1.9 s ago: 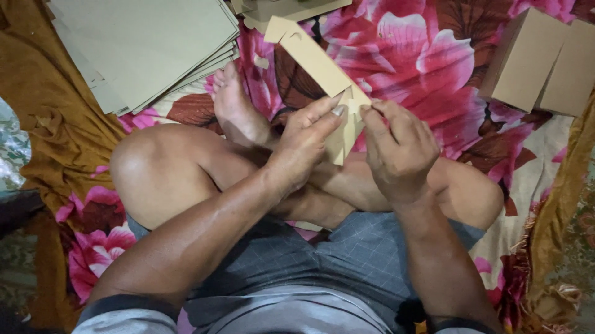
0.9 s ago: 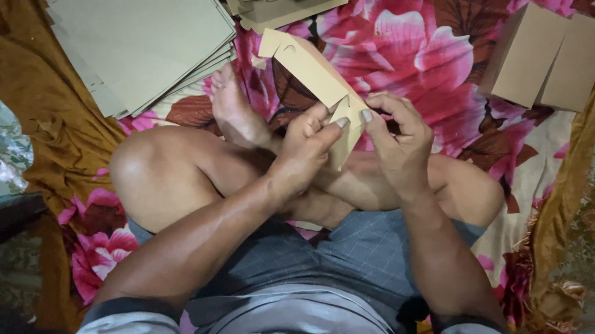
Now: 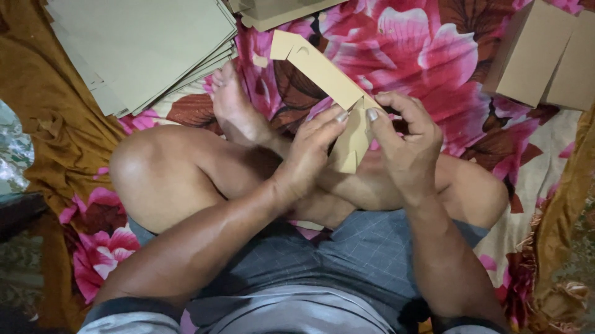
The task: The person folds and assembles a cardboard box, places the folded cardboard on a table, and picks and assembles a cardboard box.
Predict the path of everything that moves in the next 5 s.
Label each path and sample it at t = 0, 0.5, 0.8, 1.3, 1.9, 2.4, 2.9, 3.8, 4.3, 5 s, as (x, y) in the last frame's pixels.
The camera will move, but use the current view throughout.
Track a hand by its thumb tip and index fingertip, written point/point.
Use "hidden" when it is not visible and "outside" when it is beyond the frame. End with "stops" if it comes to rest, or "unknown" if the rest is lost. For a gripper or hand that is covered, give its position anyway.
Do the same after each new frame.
tan cardboard clamshell box: (340, 98) (346, 101) (339, 114) (334, 115) (332, 112) (330, 121) (348, 127) (350, 115) (332, 104) (342, 94)
left hand: (349, 120)/(355, 108) (358, 121)/(369, 118) (365, 133)/(365, 127) (361, 133)/(345, 150) (351, 135)/(328, 162) (364, 159)/(357, 171) (378, 181)/(375, 187) (364, 161)/(366, 171) (346, 116)/(345, 125) (371, 155)/(368, 156)
right hand: (374, 115)/(381, 102) (386, 115)/(387, 102) (384, 123)/(386, 111) (377, 121)/(381, 110) (381, 140)/(400, 116) (396, 135)/(380, 110) (386, 132)/(377, 103) (430, 109)/(404, 97) (325, 167)/(367, 115) (376, 130)/(393, 88)

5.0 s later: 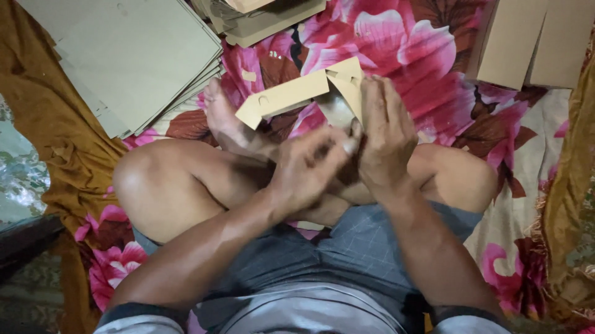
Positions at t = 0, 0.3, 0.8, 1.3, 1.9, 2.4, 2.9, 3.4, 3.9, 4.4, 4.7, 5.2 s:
tan cardboard clamshell box: (321, 91) (340, 89) (320, 86) (317, 82) (328, 82) (326, 76) (315, 90) (314, 97) (321, 98) (320, 102) (320, 103) (315, 108)
left hand: (353, 145)/(351, 146) (310, 107)/(319, 87) (296, 56)/(312, 72) (292, 47)/(294, 24) (300, 21)/(311, 4) (293, 36)/(304, 14) (307, 50)/(327, 57) (321, 61)/(324, 65) (325, 63)/(329, 64) (327, 69)/(328, 66) (326, 70)/(329, 68) (326, 66)/(330, 71)
right hand: (355, 121)/(368, 81) (364, 108)/(368, 81) (371, 90)/(360, 75) (392, 49)/(370, 34) (397, 43)/(389, 28) (365, 55)/(362, 39) (375, 76)/(368, 39) (353, 122)/(371, 148) (339, 99)/(339, 77) (335, 89)/(331, 80) (335, 88)/(329, 78) (326, 96)/(318, 82)

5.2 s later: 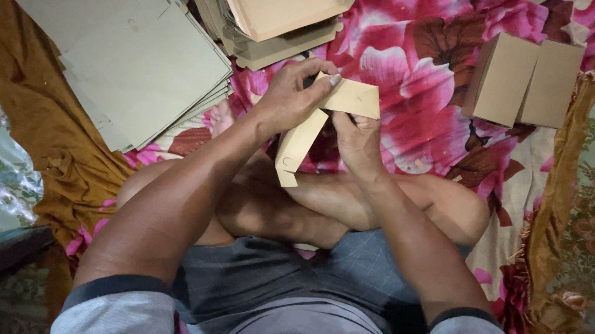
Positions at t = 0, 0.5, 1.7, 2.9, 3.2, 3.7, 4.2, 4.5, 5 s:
tan cardboard clamshell box: (323, 115) (325, 114) (337, 118) (341, 117) (337, 126) (334, 129) (338, 135) (339, 136) (332, 135)
left hand: (337, 76)/(340, 81) (337, 74)/(343, 77) (336, 121)/(349, 78) (340, 122)/(346, 76) (341, 100)/(351, 79) (340, 98)/(355, 85) (348, 107)/(359, 95) (349, 105)/(356, 95) (341, 95)/(349, 96)
right hand: (334, 104)/(327, 91) (338, 104)/(330, 92) (345, 114)/(342, 110) (345, 114)/(337, 106) (346, 120)/(337, 108) (343, 123)/(338, 111) (351, 123)/(349, 107) (349, 125)/(347, 112) (344, 125)/(343, 129)

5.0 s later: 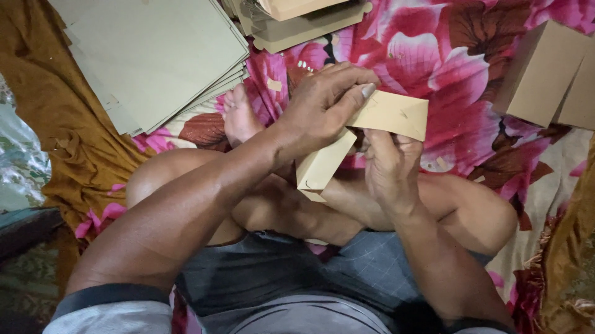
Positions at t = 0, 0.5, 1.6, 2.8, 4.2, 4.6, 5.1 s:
tan cardboard clamshell box: (354, 130) (353, 127) (387, 126) (375, 110) (359, 88) (369, 107) (377, 102)
left hand: (369, 87)/(377, 87) (368, 86)/(375, 83) (374, 107)/(384, 77) (366, 96)/(367, 69) (309, 51)/(319, 35) (336, 69)/(345, 71) (372, 129)/(367, 105)
right hand: (368, 119)/(367, 123) (365, 122)/(359, 123) (387, 102)/(398, 77) (349, 116)/(347, 91) (433, 90)/(437, 66) (422, 105)/(424, 73) (409, 104)/(425, 76)

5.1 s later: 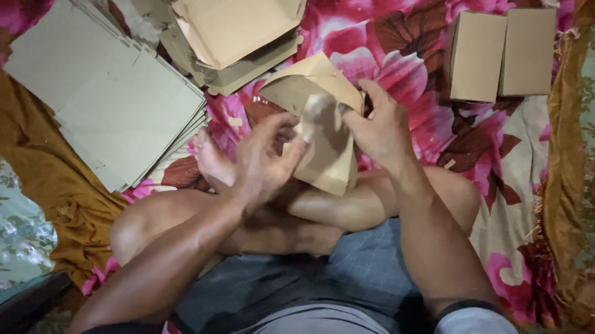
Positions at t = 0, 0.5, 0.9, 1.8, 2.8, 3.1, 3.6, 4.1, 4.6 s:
tan cardboard clamshell box: (318, 116) (289, 124) (284, 125) (297, 136) (300, 136) (299, 137) (300, 136) (291, 137) (291, 135)
left hand: (307, 140)/(298, 121) (287, 106)/(290, 127) (288, 96)/(295, 114) (311, 129)/(315, 136) (314, 133)/(327, 131) (309, 126)/(323, 128) (311, 130)/(321, 138) (290, 112)/(299, 138) (304, 129)/(320, 120)
right hand: (344, 112)/(353, 85) (299, 145)/(315, 95) (290, 146)/(313, 94) (326, 122)/(334, 122) (327, 121)/(330, 123) (326, 121)/(327, 125) (330, 134)/(332, 131) (318, 143)/(322, 130) (320, 140)/(324, 132)

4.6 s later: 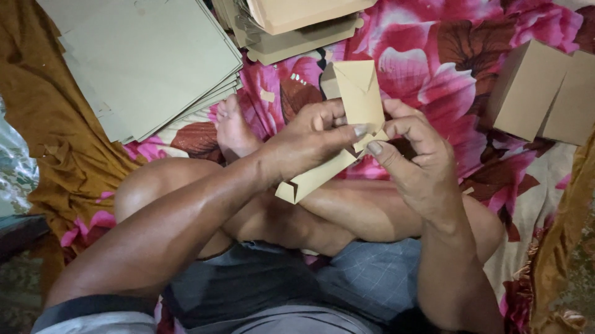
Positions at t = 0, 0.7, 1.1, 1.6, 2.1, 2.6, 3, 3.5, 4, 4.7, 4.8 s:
tan cardboard clamshell box: (346, 132) (349, 134) (346, 137) (344, 138) (344, 138) (341, 149) (344, 150) (344, 144) (344, 144) (340, 138) (340, 139)
left hand: (369, 130)/(383, 123) (363, 117)/(354, 136) (358, 103)/(351, 133) (357, 130)/(350, 144) (362, 126)/(353, 142) (360, 132)/(353, 149) (363, 136)/(356, 150) (363, 136)/(360, 149) (363, 130)/(360, 145) (361, 117)/(362, 133) (360, 119)/(364, 134)
right hand: (374, 144)/(381, 137) (381, 128)/(384, 136) (381, 127)/(385, 133) (385, 123)/(392, 133) (383, 125)/(391, 132) (371, 159)/(380, 151) (383, 165)/(382, 157) (383, 135)/(388, 136) (385, 135)/(384, 136) (376, 128)/(386, 126) (375, 131)/(385, 127)

